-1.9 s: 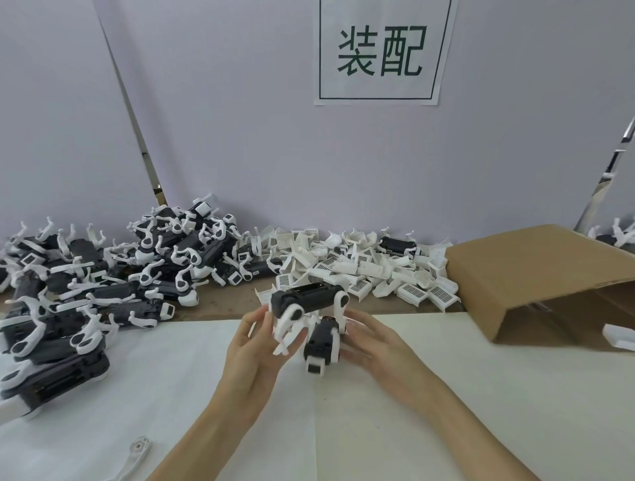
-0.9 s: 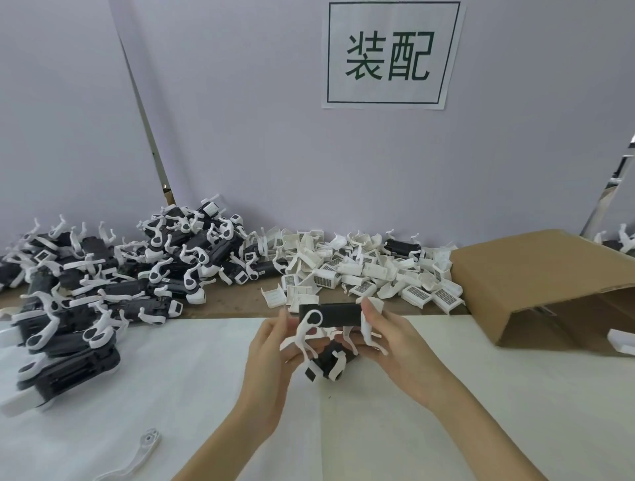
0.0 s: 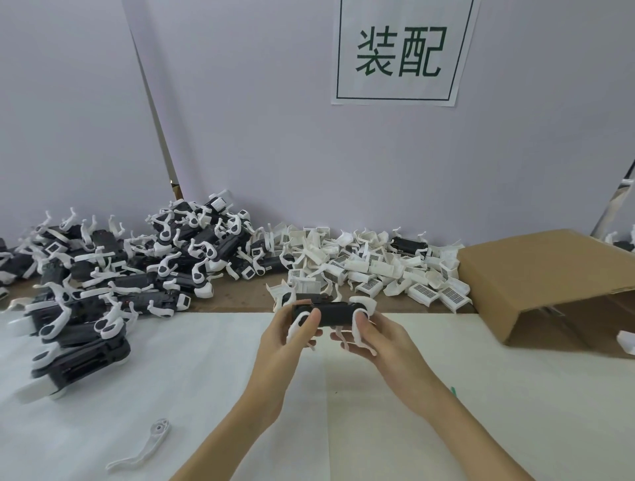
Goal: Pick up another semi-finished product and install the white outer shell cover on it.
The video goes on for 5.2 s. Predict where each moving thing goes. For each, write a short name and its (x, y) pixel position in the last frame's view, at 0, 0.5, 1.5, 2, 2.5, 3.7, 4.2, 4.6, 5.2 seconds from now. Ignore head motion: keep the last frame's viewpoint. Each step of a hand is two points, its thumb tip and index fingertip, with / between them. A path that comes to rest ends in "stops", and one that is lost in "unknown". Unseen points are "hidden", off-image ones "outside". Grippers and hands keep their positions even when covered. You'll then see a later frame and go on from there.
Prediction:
black and white toy robot dog: (333, 314) (339, 325) (342, 330) (348, 334) (342, 327) (335, 335) (342, 328) (338, 336) (334, 330)
left hand: (317, 311)/(317, 302) (327, 337)/(321, 317) (328, 326)/(324, 322) (310, 362)/(332, 309) (327, 333)/(333, 317) (340, 332)/(341, 316) (330, 336)/(326, 311) (320, 359)/(322, 309) (337, 329)/(329, 328)
right hand: (362, 304)/(341, 311) (358, 324)/(346, 312) (362, 311)/(347, 313) (367, 313)/(346, 329) (357, 313)/(360, 305) (351, 344)/(337, 317) (339, 346)/(341, 295) (347, 362)/(351, 312) (360, 324)/(341, 323)

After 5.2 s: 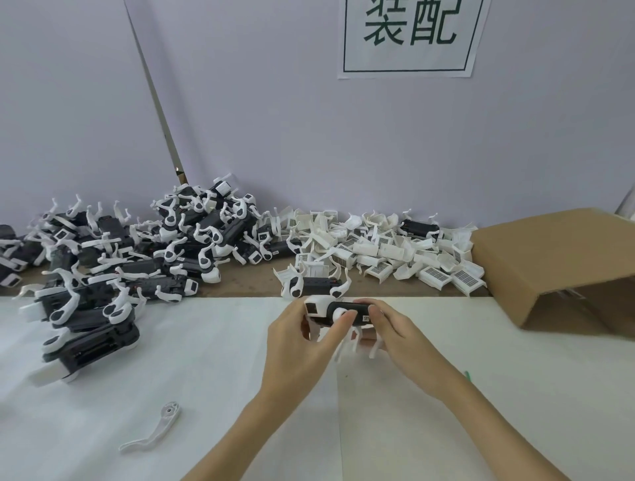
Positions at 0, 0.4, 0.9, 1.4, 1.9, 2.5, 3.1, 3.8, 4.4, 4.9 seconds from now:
black and white toy robot dog: (343, 313) (357, 316) (321, 310) (323, 317) (327, 318) (335, 324) (340, 328) (343, 328) (341, 332) (347, 331)
white shell cover with grid panel: hidden hidden hidden (355, 256) (385, 298) (376, 305) (346, 322) (351, 325) (349, 331) (356, 337)
left hand: (347, 312)/(339, 312) (342, 301)/(363, 313) (309, 294)/(300, 297) (310, 305)/(300, 311) (315, 307)/(304, 313) (326, 317)/(315, 309) (318, 309)/(321, 311) (319, 304)/(323, 301) (335, 309)/(327, 302) (347, 333)/(336, 294)
right hand: (370, 307)/(350, 307) (378, 304)/(358, 303) (371, 273)/(357, 279) (354, 259)/(345, 255) (394, 291)/(380, 281) (369, 314)/(359, 289) (349, 337)/(338, 303) (352, 340)/(342, 306) (343, 349)/(341, 315) (353, 349)/(352, 330)

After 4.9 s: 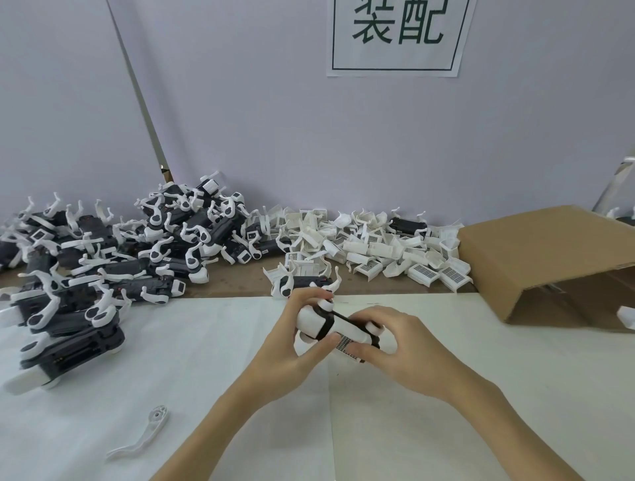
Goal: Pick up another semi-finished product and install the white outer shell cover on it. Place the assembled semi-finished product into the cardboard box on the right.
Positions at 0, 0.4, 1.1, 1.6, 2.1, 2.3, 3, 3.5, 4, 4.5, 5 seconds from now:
black and white toy robot dog: (338, 329) (338, 324) (354, 334) (345, 326) (349, 322) (354, 323) (347, 312) (339, 309) (548, 156) hidden hidden
black and white toy robot dog: (309, 283) (309, 283) (309, 283) (309, 283) (309, 283) (309, 283) (309, 283) (309, 283) (309, 283) (309, 283) (324, 286)
white shell cover with grid panel: (347, 335) (346, 329) (359, 325) (347, 318) (359, 313) (357, 312) (352, 306) (344, 306) hidden hidden hidden
left hand: (338, 331)/(327, 292) (333, 318)/(326, 288) (355, 344)/(351, 308) (346, 331)/(339, 308) (366, 341)/(346, 287) (372, 344)/(350, 288) (328, 302)/(327, 297) (325, 318)/(313, 284) (303, 304)/(305, 294) (312, 321)/(307, 287) (311, 301)/(312, 298)
right hand: (344, 347)/(343, 328) (348, 331)/(349, 320) (368, 305)/(345, 324) (344, 337)/(346, 314) (357, 340)/(347, 305) (349, 340)/(340, 297) (350, 331)/(347, 296) (362, 337)/(357, 293) (519, 191)/(477, 192) (409, 283)/(387, 285) (401, 289)/(379, 293)

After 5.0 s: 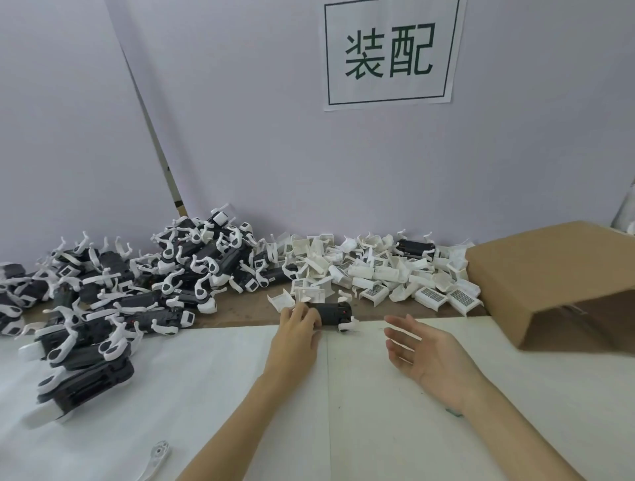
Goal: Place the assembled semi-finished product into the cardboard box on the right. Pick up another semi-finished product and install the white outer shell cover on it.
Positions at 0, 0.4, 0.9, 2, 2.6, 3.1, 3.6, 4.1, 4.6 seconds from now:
black and white toy robot dog: (327, 313) (348, 328) (353, 339) (353, 323) (345, 359) (354, 353) (339, 342) (354, 349) (340, 346)
left hand: (315, 329)/(316, 326) (333, 339)/(336, 329) (335, 347)/(317, 316) (299, 321)/(322, 324) (374, 382)/(338, 348) (335, 339)/(337, 338) (329, 350)/(326, 331) (339, 364)/(340, 323) (314, 332)/(323, 330)
right hand: (402, 316)/(380, 321) (387, 326)/(380, 319) (378, 313)/(358, 329) (378, 324)/(367, 312) (349, 376)/(333, 337) (355, 366)/(344, 332) (359, 360)/(361, 332) (375, 317)/(358, 346) (367, 343)/(355, 320)

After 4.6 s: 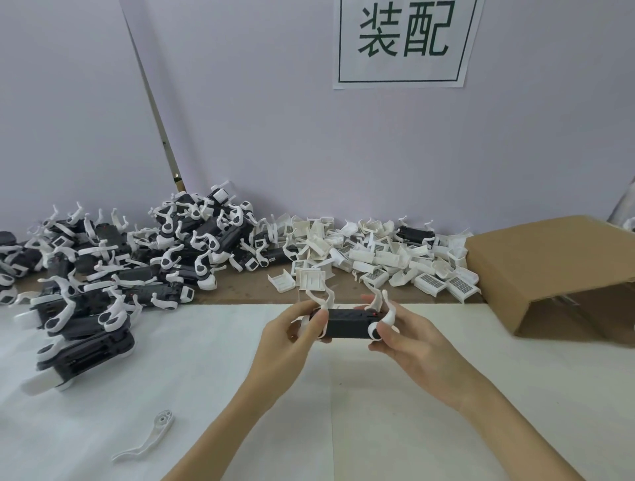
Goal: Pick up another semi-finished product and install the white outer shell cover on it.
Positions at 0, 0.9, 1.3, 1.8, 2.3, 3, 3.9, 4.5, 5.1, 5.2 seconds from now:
black and white toy robot dog: (349, 323) (344, 316) (350, 317) (350, 311) (304, 323) (299, 322) (318, 332) (326, 337) stops
white shell cover with grid panel: hidden hidden hidden hidden hidden (321, 279) (365, 316) (361, 317) (335, 332) (335, 332)
left hand: (321, 310)/(328, 309) (331, 326)/(328, 318) (342, 322)/(332, 317) (308, 292)/(329, 306) (306, 308)/(282, 312) (299, 307)/(278, 313) (301, 314)/(298, 313) (307, 317)/(311, 316) stops
right hand: (373, 322)/(360, 300) (366, 327)/(361, 292) (370, 323)/(347, 325) (368, 329)/(365, 302) (358, 290)/(349, 280) (313, 290)/(317, 273) (370, 296)/(359, 323) (363, 328)/(372, 303) (330, 346)/(326, 313) (328, 347)/(326, 315)

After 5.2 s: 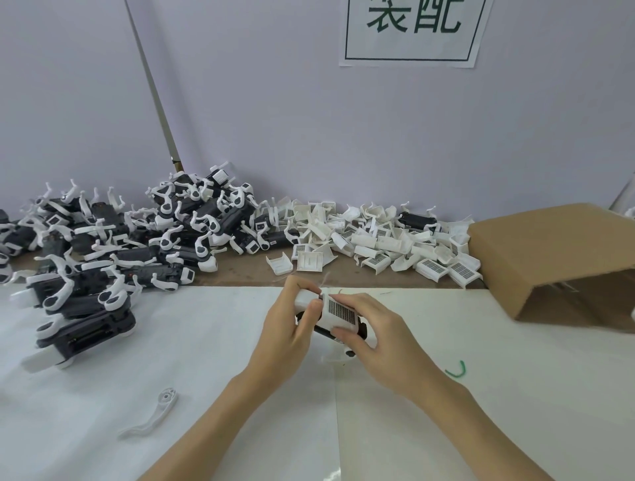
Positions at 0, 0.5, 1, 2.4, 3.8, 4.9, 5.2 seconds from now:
black and white toy robot dog: (333, 319) (335, 313) (344, 310) (345, 314) (342, 311) (336, 303) (337, 301)
white shell cover with grid panel: (340, 313) (344, 317) (348, 317) (348, 306) (349, 315) (343, 294) (345, 296)
left hand: (315, 296)/(318, 297) (334, 298)/(330, 283) (338, 316)/(331, 287) (346, 319)/(343, 297) (343, 308)/(332, 276) (325, 278)/(313, 303) (341, 306)/(321, 286)
right hand: (334, 328)/(331, 296) (332, 329)/(336, 302) (345, 326)/(350, 308) (351, 327)/(349, 301) (358, 314)/(354, 305) (362, 305)/(351, 308) (360, 326)/(359, 286)

